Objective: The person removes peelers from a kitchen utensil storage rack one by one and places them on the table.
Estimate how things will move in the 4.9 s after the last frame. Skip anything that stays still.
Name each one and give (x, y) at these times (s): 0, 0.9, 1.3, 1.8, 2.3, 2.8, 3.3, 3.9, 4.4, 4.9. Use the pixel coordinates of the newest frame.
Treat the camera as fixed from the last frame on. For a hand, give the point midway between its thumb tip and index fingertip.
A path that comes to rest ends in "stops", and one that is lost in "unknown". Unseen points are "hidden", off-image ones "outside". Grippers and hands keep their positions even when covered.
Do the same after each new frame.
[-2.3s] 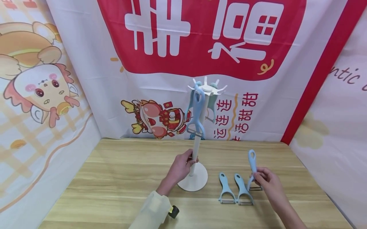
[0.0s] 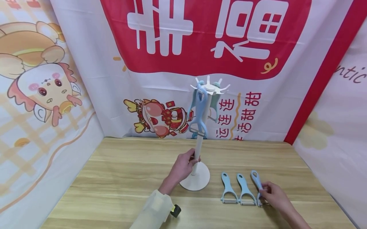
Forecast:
mint green peeler: (213, 104) (213, 104) (213, 104) (213, 104) (213, 104) (213, 104) (213, 104) (214, 104) (216, 100) (220, 96)
right hand: (257, 188) (255, 178) (243, 162) (231, 149) (227, 137) (223, 123) (217, 107) (211, 98) (213, 94) (217, 90)

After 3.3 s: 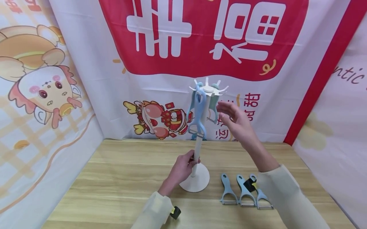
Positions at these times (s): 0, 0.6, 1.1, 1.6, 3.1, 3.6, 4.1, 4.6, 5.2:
mint green peeler: (213, 106) (213, 105) (215, 101) (219, 97) (237, 117) (237, 128) (238, 136) (242, 143) (251, 155)
right hand: (216, 108) (210, 99) (212, 96) (215, 91) (230, 117) (230, 127) (232, 135) (235, 143) (244, 154)

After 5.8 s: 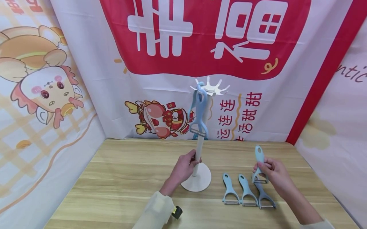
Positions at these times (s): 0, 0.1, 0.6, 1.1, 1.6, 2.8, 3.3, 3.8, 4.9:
mint green peeler: (260, 165) (261, 166) (267, 173) (274, 180) (279, 185) (278, 192) stops
left hand: (197, 158) (197, 158) (197, 158) (197, 158) (197, 158) (197, 158) (197, 158) (197, 158) (176, 155)
right hand: (252, 163) (254, 164) (261, 172) (266, 179) (272, 184) (273, 186) (269, 173) (235, 160) (191, 157)

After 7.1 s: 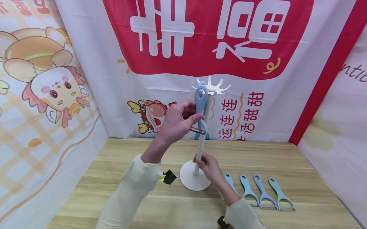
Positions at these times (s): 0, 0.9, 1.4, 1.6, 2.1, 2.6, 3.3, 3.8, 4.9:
light blue peeler: (200, 112) (193, 119) (182, 128) (179, 132) (176, 146) (172, 157) (165, 168) (162, 175) (161, 181)
left hand: (200, 112) (192, 120) (182, 130) (179, 134) (176, 147) (172, 158) (165, 169) (163, 175) (160, 180)

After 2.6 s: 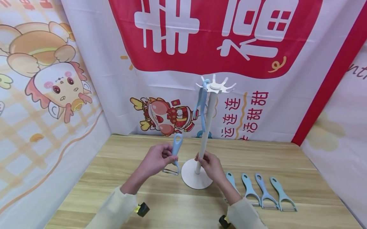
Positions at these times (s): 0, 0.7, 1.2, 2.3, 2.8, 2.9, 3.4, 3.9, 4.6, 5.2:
light blue peeler: (174, 155) (167, 166) (164, 173) (163, 179) (163, 181) stops
left hand: (174, 156) (167, 167) (164, 172) (162, 178) (161, 178) (161, 177) (168, 156) (183, 135) (195, 110) (203, 106)

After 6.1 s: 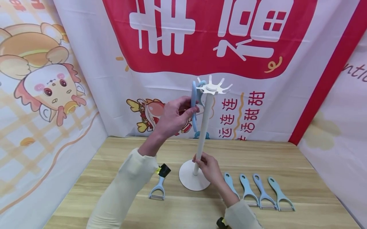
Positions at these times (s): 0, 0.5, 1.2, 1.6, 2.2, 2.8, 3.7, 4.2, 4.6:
light blue peeler: (194, 106) (190, 107) (185, 114) (183, 119) (179, 127) (170, 136) (157, 155) (150, 163) (147, 169)
left hand: (195, 106) (192, 106) (187, 115) (185, 120) (180, 128) (173, 137) (158, 157) (151, 165) (149, 169)

